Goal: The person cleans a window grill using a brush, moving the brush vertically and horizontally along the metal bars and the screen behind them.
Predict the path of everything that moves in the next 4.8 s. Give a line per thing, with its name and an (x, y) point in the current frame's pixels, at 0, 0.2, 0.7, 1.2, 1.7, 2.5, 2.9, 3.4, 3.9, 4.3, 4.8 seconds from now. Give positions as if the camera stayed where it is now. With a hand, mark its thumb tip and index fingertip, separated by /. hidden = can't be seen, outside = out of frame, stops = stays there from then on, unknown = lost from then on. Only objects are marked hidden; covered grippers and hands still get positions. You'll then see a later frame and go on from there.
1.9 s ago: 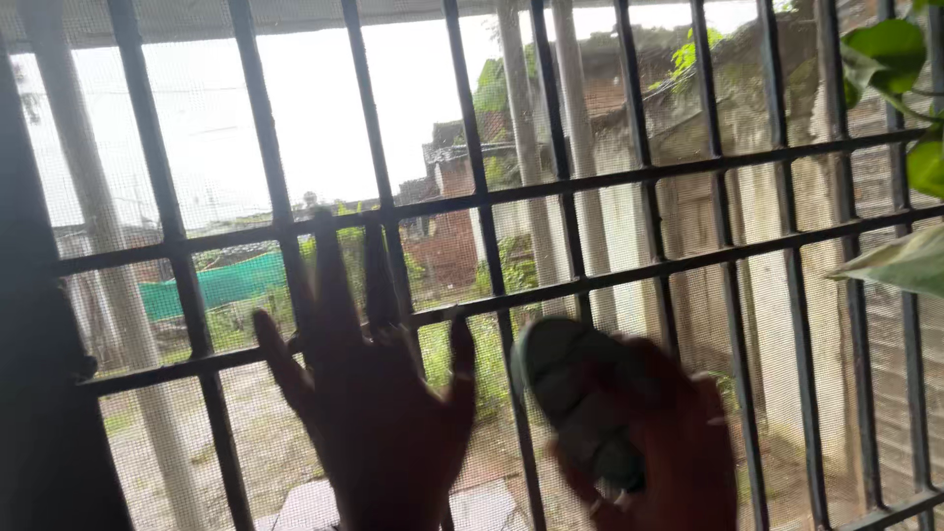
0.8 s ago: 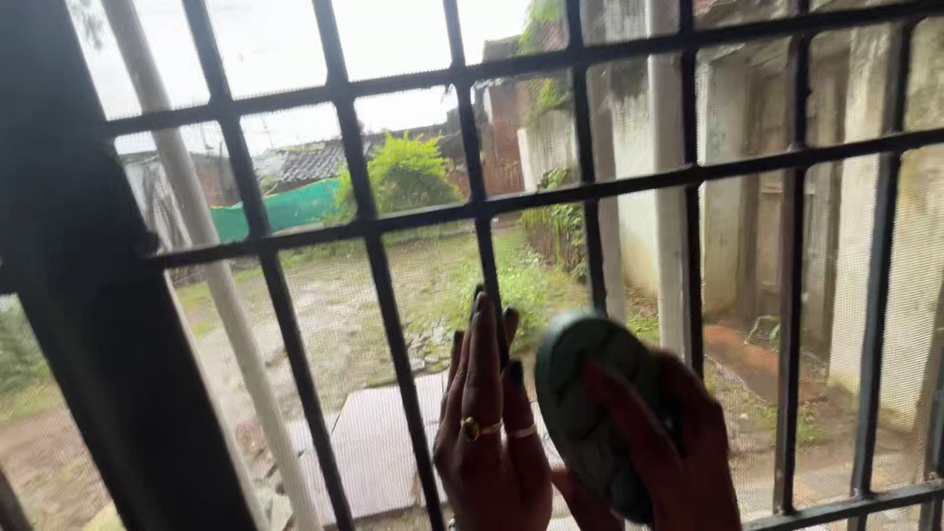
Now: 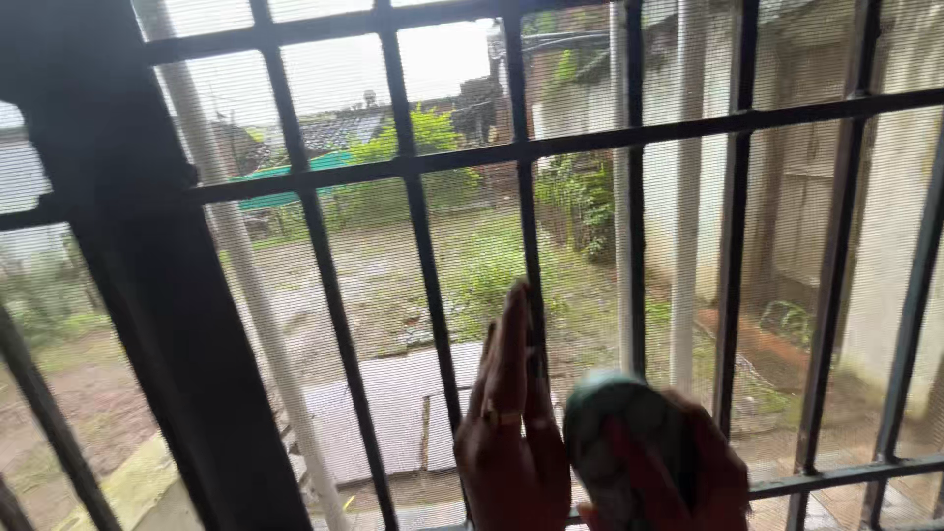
green oval scrub brush: (625, 450) (617, 356) (635, 384) (558, 393) (364, 387) (510, 310) (514, 392) (532, 357) (536, 385) (558, 394) (502, 281)
left hand: (527, 363)/(515, 296) (524, 382)/(514, 317) (555, 427)/(521, 361) (489, 376)/(492, 321) (401, 373)/(382, 317) (579, 380)/(503, 293) (598, 377)/(528, 288) (602, 384)/(547, 304) (607, 414)/(554, 337) (622, 419)/(582, 344) (589, 290)/(559, 260)
right hand: (618, 417)/(638, 386) (597, 399)/(629, 329) (631, 381)/(654, 325) (572, 418)/(584, 355) (571, 424)/(576, 385) (618, 421)/(618, 367) (593, 415)/(626, 343) (612, 398)/(618, 339) (616, 384)/(602, 342) (626, 385)/(608, 341) (628, 381)/(608, 336)

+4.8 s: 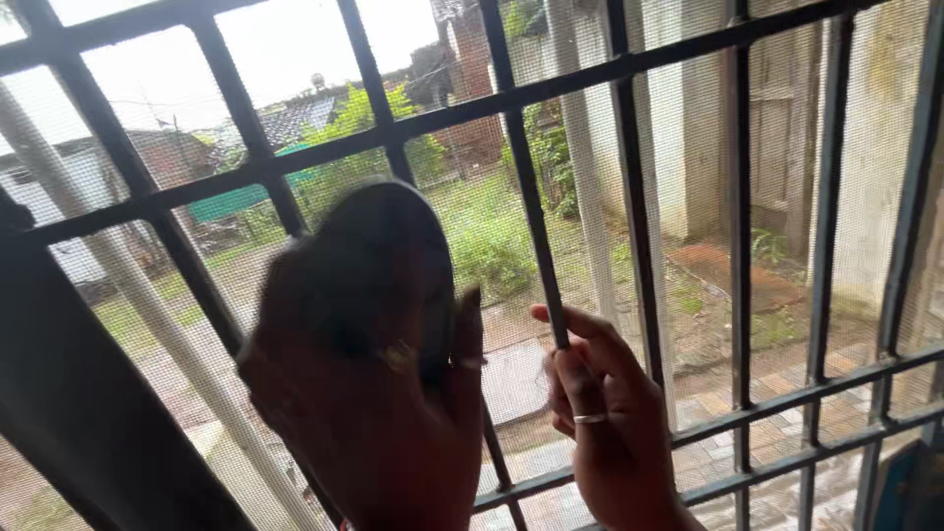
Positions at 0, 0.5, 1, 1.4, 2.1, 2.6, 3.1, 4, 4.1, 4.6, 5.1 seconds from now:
green oval scrub brush: (383, 280) (476, 305) (394, 269) (527, 297) (497, 303) (487, 278) (422, 266) (559, 309) (537, 307) (532, 343) (544, 318)
left hand: (478, 276)/(448, 247) (501, 264)/(456, 236) (506, 280)/(473, 260) (510, 287)/(492, 214) (503, 304)/(516, 245) (542, 287)/(487, 255) (507, 304)/(461, 257) (512, 393)/(478, 313) (500, 393)/(456, 320) (445, 375)/(433, 305) (453, 368)/(434, 294)
right hand: (563, 354)/(543, 310) (566, 356)/(551, 305) (572, 359)/(555, 307) (574, 356)/(556, 312) (574, 361)/(564, 306) (575, 360)/(557, 312) (573, 344)/(551, 296) (615, 317)/(619, 274) (492, 388)/(638, 237) (479, 382)/(580, 226) (502, 371)/(575, 240)

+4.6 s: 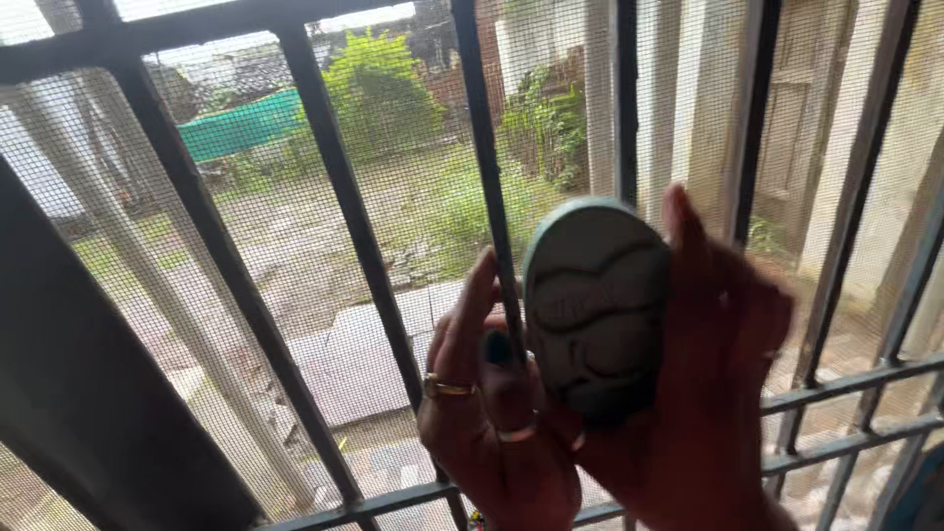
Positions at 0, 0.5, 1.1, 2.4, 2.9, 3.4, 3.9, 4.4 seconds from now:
green oval scrub brush: (596, 310) (608, 283) (608, 222) (617, 199) (626, 157) (618, 194) (636, 233) (611, 251)
left hand: (497, 338)/(476, 260) (507, 331)/(476, 248) (506, 344)/(469, 252) (507, 340)/(482, 250) (520, 343)/(478, 255) (505, 347)/(465, 272) stops
right hand: (519, 349)/(684, 176) (544, 340)/(669, 195) (554, 336)/(684, 200) (552, 304)/(683, 144) (556, 264)/(696, 90) (556, 284)/(711, 119) (552, 305)/(705, 147) (520, 290)/(679, 132)

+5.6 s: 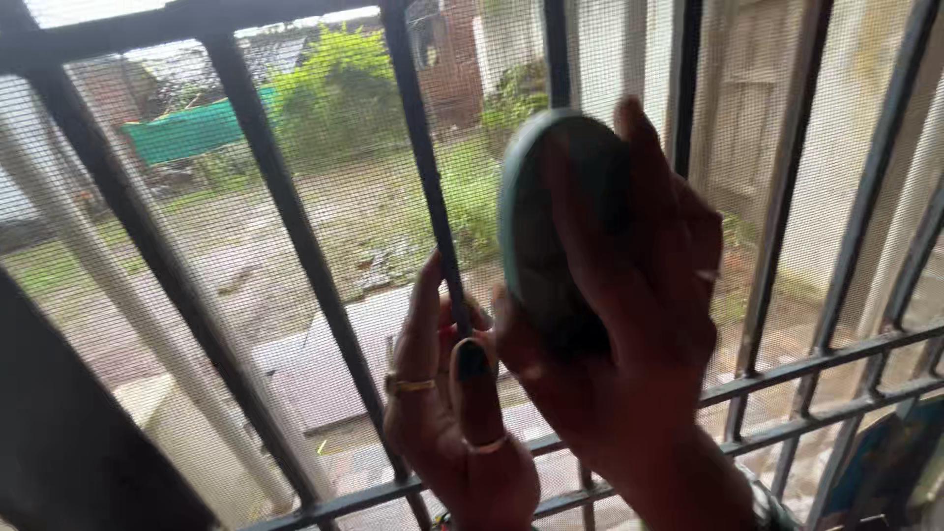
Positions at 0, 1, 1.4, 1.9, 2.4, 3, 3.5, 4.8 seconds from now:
green oval scrub brush: (568, 233) (631, 108) (678, 139) (731, 133) (708, 137) (722, 169) (706, 175) (719, 292)
left hand: (472, 335)/(434, 262) (470, 337)/(431, 258) (469, 340)/(428, 262) (472, 336)/(426, 262) (471, 336)/(422, 263) (465, 341)/(418, 271) (462, 350)/(413, 276) (485, 336)/(434, 268)
right hand: (509, 305)/(572, 186) (544, 194)/(602, 57) (584, 213)/(655, 106) (657, 194)/(723, 91) (657, 242)/(692, 146) (640, 244)/(688, 136) (635, 226)/(707, 137) (624, 309)/(686, 216)

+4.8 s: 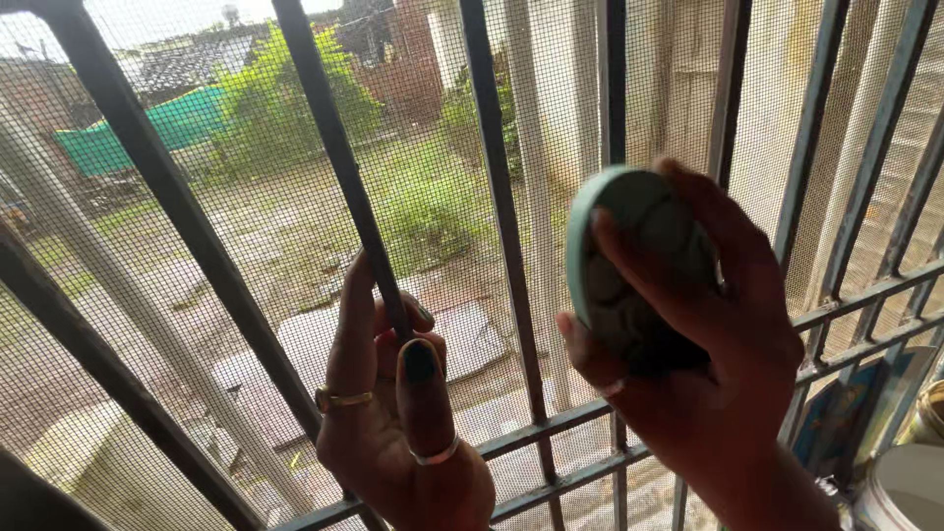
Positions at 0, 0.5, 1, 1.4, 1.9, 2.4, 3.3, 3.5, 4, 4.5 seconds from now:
green oval scrub brush: (643, 271) (616, 290) (629, 358) (660, 400) (565, 472) (635, 462) (635, 468) (705, 446) (565, 484) (514, 529)
left hand: (413, 333)/(361, 265) (411, 334)/(355, 264) (409, 329)/(350, 262) (411, 326)/(352, 263) (412, 320)/(351, 265) (415, 326)/(353, 268) (444, 338)/(383, 265) (333, 499)/(315, 425) (272, 497)/(232, 479) outside/(213, 513)
right hand: (556, 296)/(605, 196) (550, 330)/(559, 249) (569, 405)/(579, 339) (585, 443)/(608, 365) (579, 483)/(602, 408) (594, 490)/(616, 412) (599, 498)/(623, 424) (633, 483)/(660, 396) (499, 528)/(508, 443) outside/(455, 483)

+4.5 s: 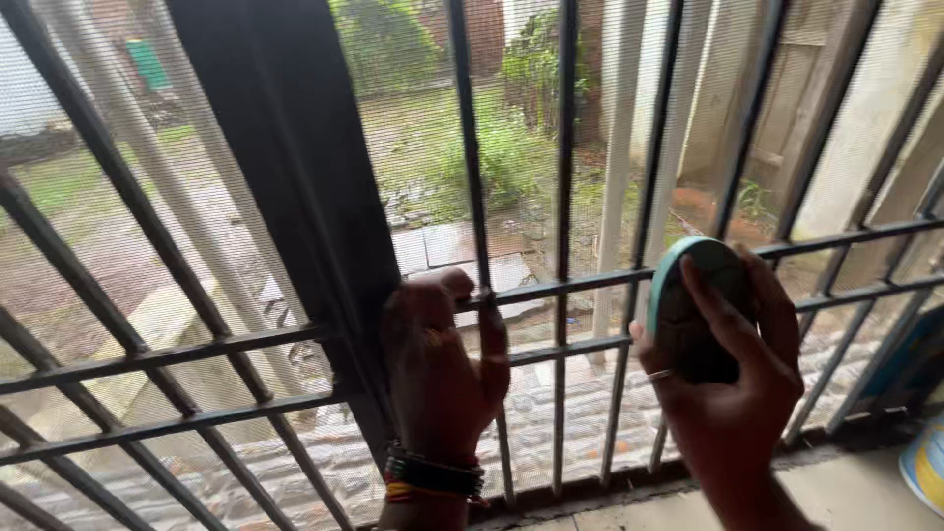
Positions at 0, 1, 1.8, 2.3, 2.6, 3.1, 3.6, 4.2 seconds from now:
green oval scrub brush: (702, 313) (727, 336) (617, 367) (638, 362) (789, 334) (801, 332) (842, 310) (915, 257)
left hand: (481, 306)/(461, 287) (501, 300)/(471, 296) (492, 307)/(467, 300) (475, 311)/(454, 306) (475, 309)/(455, 313) (472, 314)/(457, 320) (467, 324)/(447, 324) (444, 324)/(425, 325)
right hand: (621, 338)/(664, 274) (656, 363)/(674, 318) (587, 404)/(587, 363) (627, 399)/(654, 336) (718, 385)/(756, 309) (733, 347)/(780, 309) (767, 338)/(812, 299) (844, 287)/(905, 239)

